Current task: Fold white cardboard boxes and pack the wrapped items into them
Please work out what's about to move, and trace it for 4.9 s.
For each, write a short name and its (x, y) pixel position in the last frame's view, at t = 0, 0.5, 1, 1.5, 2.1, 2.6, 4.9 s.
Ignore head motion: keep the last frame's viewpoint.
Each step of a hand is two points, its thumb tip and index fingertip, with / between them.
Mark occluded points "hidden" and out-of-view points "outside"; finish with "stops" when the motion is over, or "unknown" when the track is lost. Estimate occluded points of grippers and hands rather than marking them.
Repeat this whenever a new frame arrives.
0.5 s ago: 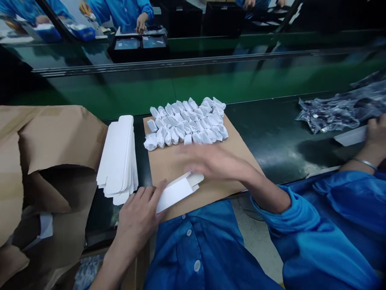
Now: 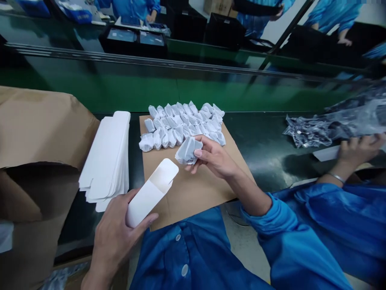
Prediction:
white cardboard box: (150, 196) (164, 192) (163, 197) (171, 200) (208, 171) (259, 153) hidden
small white wrapped item: (188, 151) (185, 179) (184, 178) hidden hidden hidden hidden
left hand: (153, 209)/(139, 189) (161, 203)/(149, 185) (162, 206)/(151, 189) (170, 207)/(161, 188) (242, 254)/(258, 236) unknown
right hand: (193, 150)/(185, 141) (201, 181)/(182, 172) (184, 177)/(185, 166) (190, 185)/(186, 184) (224, 159)/(224, 153) (266, 131)/(263, 129) unknown

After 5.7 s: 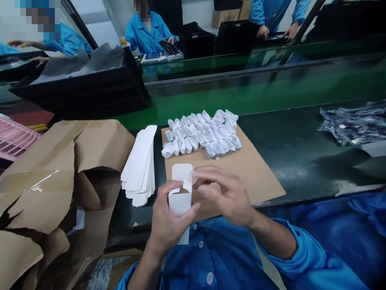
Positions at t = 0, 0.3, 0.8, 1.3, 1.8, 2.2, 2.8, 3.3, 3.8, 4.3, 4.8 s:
white cardboard box: (181, 201) (186, 207) (190, 201) (189, 202) (189, 202) (188, 206) (177, 195) (187, 193) (169, 185) (174, 185) (175, 190)
small white wrapped item: (210, 151) (210, 151) (210, 151) (210, 151) (210, 151) (210, 151) (210, 151) (209, 162) (209, 175) (208, 180) (215, 169)
left hand: (192, 199)/(179, 183) (201, 200)/(187, 184) (204, 205)/(191, 185) (202, 198)/(184, 185) (199, 197)/(186, 177) (192, 197)/(186, 178) (169, 176)/(157, 167) (187, 198)/(183, 185) (171, 192)/(163, 180) (173, 192)/(163, 182) (176, 197)/(167, 189)
right hand: (198, 185)/(188, 176) (194, 173)/(194, 178) (196, 180)/(192, 181) (193, 190)/(190, 183) (195, 194)/(190, 194) (194, 202)/(184, 192) (191, 217)/(191, 175) (203, 160)/(204, 159) (217, 177)/(205, 166) (213, 188)/(207, 181) (211, 178)/(210, 163)

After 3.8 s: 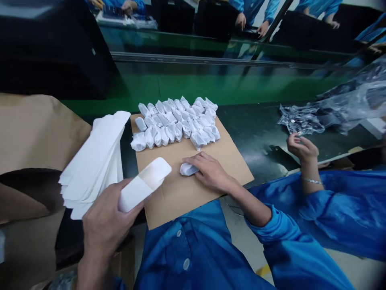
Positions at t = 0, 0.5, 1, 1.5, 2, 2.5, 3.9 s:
white cardboard box: (142, 186) (151, 185) (147, 194) (156, 197) (153, 192) (166, 191) (262, 153)
white cardboard box: hidden hidden hidden hidden hidden (100, 156) (94, 130)
small white wrapped item: (189, 168) (188, 175) (198, 164) (178, 179) (169, 178) (170, 182) hidden
left hand: (146, 192)/(134, 180) (149, 192)/(134, 181) (152, 196)/(141, 188) (159, 196)/(151, 186) (156, 191)/(148, 182) (160, 192)/(152, 182) (102, 151)/(67, 132)
right hand: (197, 169)/(185, 159) (193, 182)/(187, 175) (193, 173)/(192, 158) (184, 186)/(173, 168) (184, 189)/(171, 165) (217, 171)/(199, 153) (166, 170)/(163, 144)

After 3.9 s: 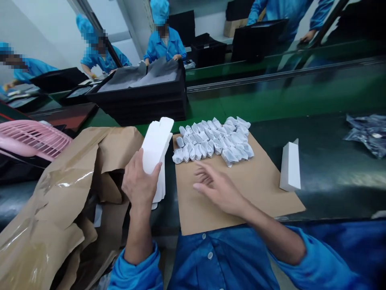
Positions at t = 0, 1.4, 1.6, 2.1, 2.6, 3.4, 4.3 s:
white cardboard box: (154, 147) (208, 200) (209, 198) (190, 202) (196, 228) stops
left hand: (157, 161)/(141, 148) (188, 199)/(188, 186) (185, 197)/(189, 189) (216, 208)/(182, 181) (210, 215)/(200, 196) (208, 212)/(189, 195) (204, 209)/(196, 196)
right hand: (199, 180)/(197, 159) (214, 212)/(205, 183) (217, 204)/(208, 185) (199, 233)/(200, 186) (213, 188)/(204, 183) (195, 195)/(194, 188) (198, 208)/(195, 204)

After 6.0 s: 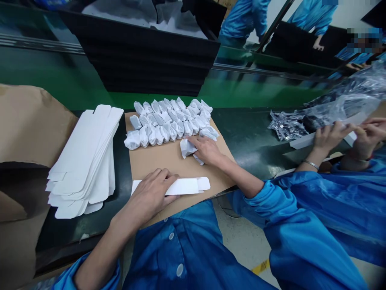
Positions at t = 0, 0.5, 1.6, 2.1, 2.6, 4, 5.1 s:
white cardboard box: (172, 187) (176, 184) (152, 197) (144, 194) (151, 197) (260, 178) (275, 159)
white cardboard box: hidden hidden hidden hidden hidden (69, 152) (137, 156)
small white wrapped item: (187, 147) (186, 163) (171, 182) (178, 190) (175, 185) hidden hidden
left hand: (174, 192)/(178, 179) (177, 188)/(185, 175) (147, 204)/(144, 187) (143, 204)/(135, 187) (150, 204)/(141, 188) (188, 191)/(158, 162) (128, 195)/(72, 176)
right hand: (197, 147)/(187, 138) (198, 141)/(195, 141) (185, 186)/(169, 180) (194, 184)/(175, 182) (188, 187)/(172, 181) (235, 177)/(230, 163) (141, 171)/(135, 160)

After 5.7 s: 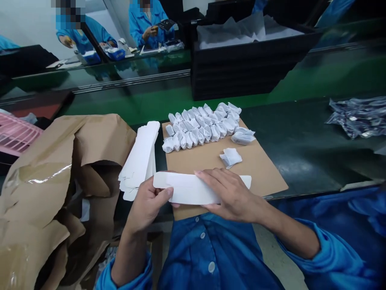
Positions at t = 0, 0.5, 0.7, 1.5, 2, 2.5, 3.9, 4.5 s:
white cardboard box: (196, 188) (202, 189) (202, 166) (188, 206) (194, 214) (189, 207) (176, 182) (187, 183)
left hand: (173, 186)/(177, 176) (172, 187)/(175, 181) (176, 200)/(156, 165) (197, 195)/(183, 170) (202, 201)/(194, 179) (200, 196)/(179, 177) (165, 173)/(143, 168) (186, 189)/(179, 177)
right hand: (205, 201)/(195, 173) (211, 189)/(202, 174) (207, 189)/(208, 164) (197, 199)/(186, 178) (190, 163)/(194, 169) (186, 181)/(189, 176) (199, 205)/(197, 178) (236, 163)/(223, 156)

